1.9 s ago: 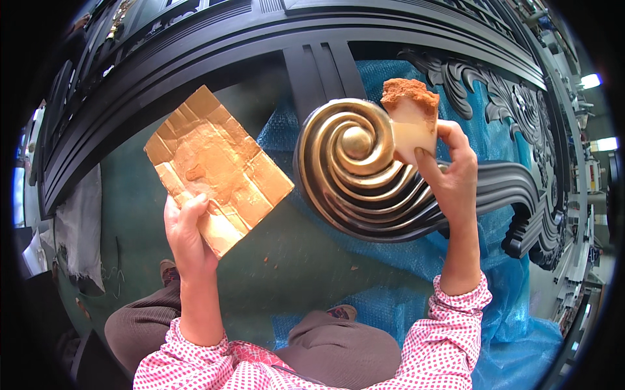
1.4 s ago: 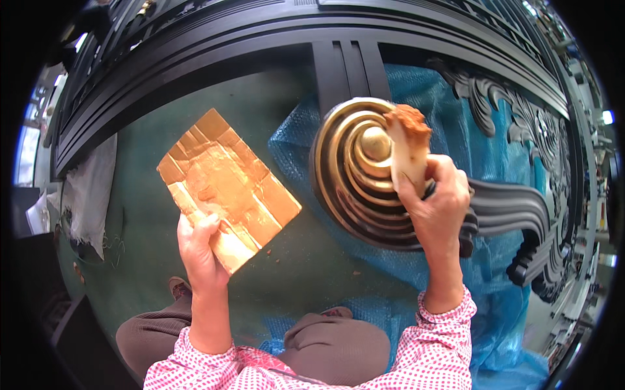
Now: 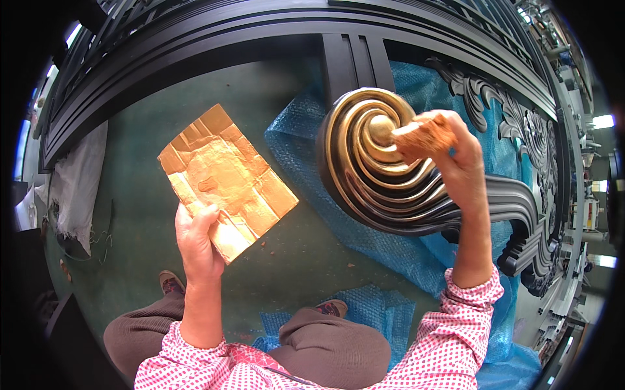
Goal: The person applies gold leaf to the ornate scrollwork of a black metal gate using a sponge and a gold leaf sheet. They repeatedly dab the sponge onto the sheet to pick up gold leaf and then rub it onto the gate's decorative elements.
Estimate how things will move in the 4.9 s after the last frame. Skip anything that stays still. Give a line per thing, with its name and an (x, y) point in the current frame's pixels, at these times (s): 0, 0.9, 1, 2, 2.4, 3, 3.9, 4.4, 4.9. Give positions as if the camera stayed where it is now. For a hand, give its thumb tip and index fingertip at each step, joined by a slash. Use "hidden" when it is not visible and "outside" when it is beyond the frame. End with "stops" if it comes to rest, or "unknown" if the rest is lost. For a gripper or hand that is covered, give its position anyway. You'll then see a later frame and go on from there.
white sponge with orange-stained ends: (422, 139) (414, 107) (391, 121) (390, 95) (338, 122) (358, 102) (361, 93) (361, 132) (338, 123)
right hand: (423, 141)/(418, 123) (413, 138)/(424, 123) (397, 143)/(409, 128) (394, 123)/(402, 109) (366, 140)/(373, 133) (377, 119)/(388, 107) (374, 113)/(386, 104) (381, 153)/(393, 144) (365, 145)/(374, 132)

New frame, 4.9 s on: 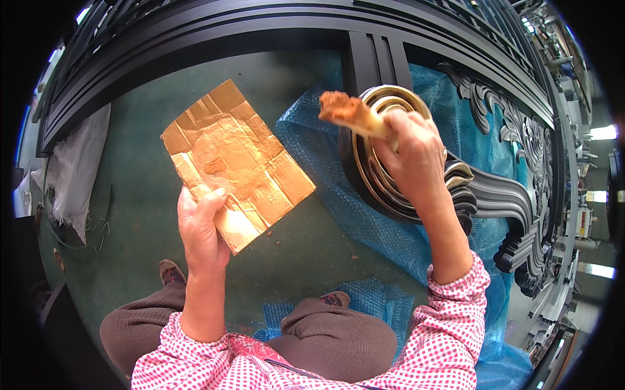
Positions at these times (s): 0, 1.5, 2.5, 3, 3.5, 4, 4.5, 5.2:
gold-coated cardboard sheet: (236, 165) (236, 163) (235, 163) (232, 164) (274, 176) (314, 201) (265, 170) (260, 170)
white sponge with orange-stained ends: (353, 115) (370, 145) (409, 185) (421, 191) (448, 215) (330, 226) (465, 222) (446, 235)
left hand: (218, 189)/(215, 166) (216, 190)/(212, 167) (216, 188)/(210, 164) (216, 187)/(210, 162) (260, 208)/(252, 175) (306, 239)/(303, 193) (254, 203)/(244, 167) (242, 195)/(235, 165)
right hand: (378, 138)/(388, 126) (390, 165)/(398, 152) (413, 200)/(420, 185) (416, 208)/(426, 195) (432, 227)/(442, 214) (338, 225)/(342, 205) (433, 228)/(450, 215) (426, 234)/(443, 226)

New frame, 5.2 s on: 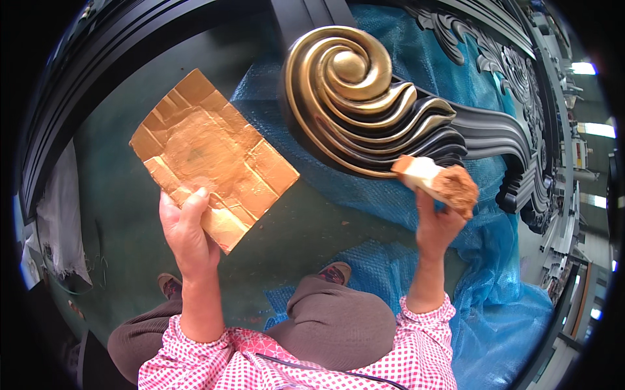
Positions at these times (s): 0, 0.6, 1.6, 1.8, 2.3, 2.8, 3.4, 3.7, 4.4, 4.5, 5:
gold-coated cardboard sheet: (212, 159) (210, 159) (201, 160) (195, 161) (195, 162) (196, 161) (203, 157) (192, 160) stops
white sponge with orange-stained ends: (436, 182) (385, 172) (377, 157) (388, 157) (414, 143) (446, 139) (378, 135) (396, 117) (340, 37) (337, 29) (351, 28)
left hand: (198, 192)/(187, 162) (197, 193)/(185, 165) (191, 191)/(179, 166) (184, 192)/(174, 167) (185, 192)/(175, 169) (185, 192)/(175, 167) (191, 191)/(178, 163) (184, 194)/(172, 166) stops
right hand: (413, 185)/(431, 173) (378, 175)/(391, 155) (374, 161)/(388, 144) (391, 158)/(401, 145) (415, 147)/(426, 133) (431, 148)/(444, 133) (386, 134)/(394, 118) (395, 128)/(407, 118) (339, 73)/(358, 57) (337, 62)/(356, 49) (347, 64)/(368, 50)

